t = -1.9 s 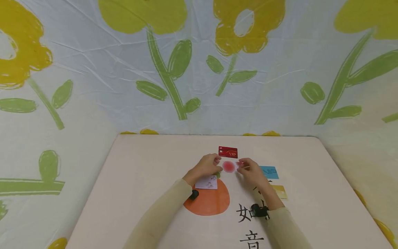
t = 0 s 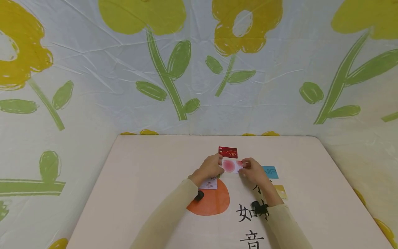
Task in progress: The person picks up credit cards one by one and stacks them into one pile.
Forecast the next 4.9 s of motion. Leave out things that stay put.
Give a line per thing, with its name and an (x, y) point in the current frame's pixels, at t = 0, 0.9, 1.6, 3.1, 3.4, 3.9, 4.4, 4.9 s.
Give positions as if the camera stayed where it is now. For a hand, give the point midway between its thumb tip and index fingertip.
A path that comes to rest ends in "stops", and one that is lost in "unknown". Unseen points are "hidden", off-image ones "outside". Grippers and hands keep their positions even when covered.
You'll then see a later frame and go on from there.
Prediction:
white card with pink-red circles: (233, 166) (227, 164) (209, 168) (205, 180) stops
left hand: (230, 165) (225, 162) (207, 166) (203, 179) (203, 179) (203, 180) (204, 180) (202, 175)
right hand: (248, 166) (243, 163) (227, 166) (222, 178) (222, 178) (221, 179) (221, 180) (225, 177)

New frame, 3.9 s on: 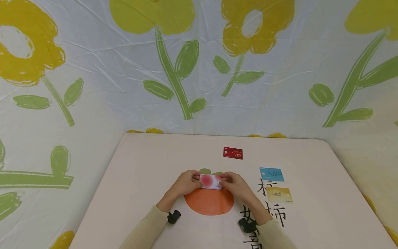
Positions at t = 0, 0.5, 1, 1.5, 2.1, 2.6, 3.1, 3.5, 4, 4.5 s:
left hand: (208, 180) (208, 180) (207, 175) (220, 160) (229, 151) stops
right hand: (226, 180) (226, 180) (230, 178) (241, 165) (248, 153) stops

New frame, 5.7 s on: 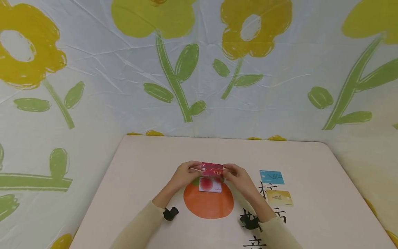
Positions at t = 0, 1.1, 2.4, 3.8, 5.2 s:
red VIP card: (212, 170) (210, 183) stops
left hand: (209, 169) (207, 181) (208, 183) (243, 173) (268, 176)
right hand: (229, 169) (227, 180) (227, 182) (262, 175) (287, 177)

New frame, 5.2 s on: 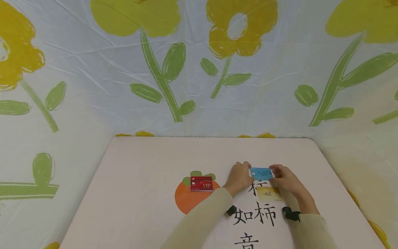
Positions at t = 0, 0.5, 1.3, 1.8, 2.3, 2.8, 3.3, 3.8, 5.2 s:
blue VIP card: (262, 174) (262, 174) (261, 172) (257, 169) (246, 169) (229, 168) (210, 172) (202, 176) (201, 183)
left hand: (258, 173) (258, 173) (259, 172) (256, 168) (245, 167) (228, 166) (208, 170) (200, 175) (199, 182)
right hand: (276, 174) (276, 174) (278, 172) (275, 169) (265, 167) (248, 166) (229, 170) (220, 174) (219, 180)

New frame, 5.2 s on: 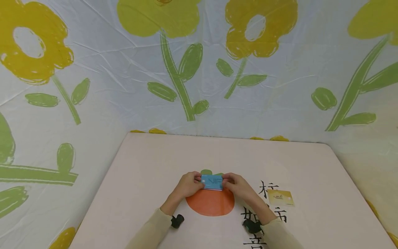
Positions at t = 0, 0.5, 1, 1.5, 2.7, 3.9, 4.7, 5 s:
left hand: (210, 181) (209, 181) (208, 181) (219, 178) (276, 195) (278, 197) (278, 195) (278, 192)
right hand: (229, 180) (229, 180) (229, 180) (237, 178) (292, 192) (298, 197) (297, 196) (295, 193)

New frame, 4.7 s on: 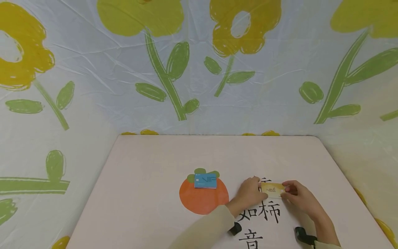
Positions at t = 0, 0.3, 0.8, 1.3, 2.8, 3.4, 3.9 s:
gold card: (273, 190) (271, 188) (259, 182) (244, 177) (205, 178) stops
left hand: (271, 189) (270, 186) (258, 179) (242, 174) (203, 175) stops
right hand: (289, 189) (287, 187) (277, 180) (262, 176) (223, 176) (222, 178) (221, 178)

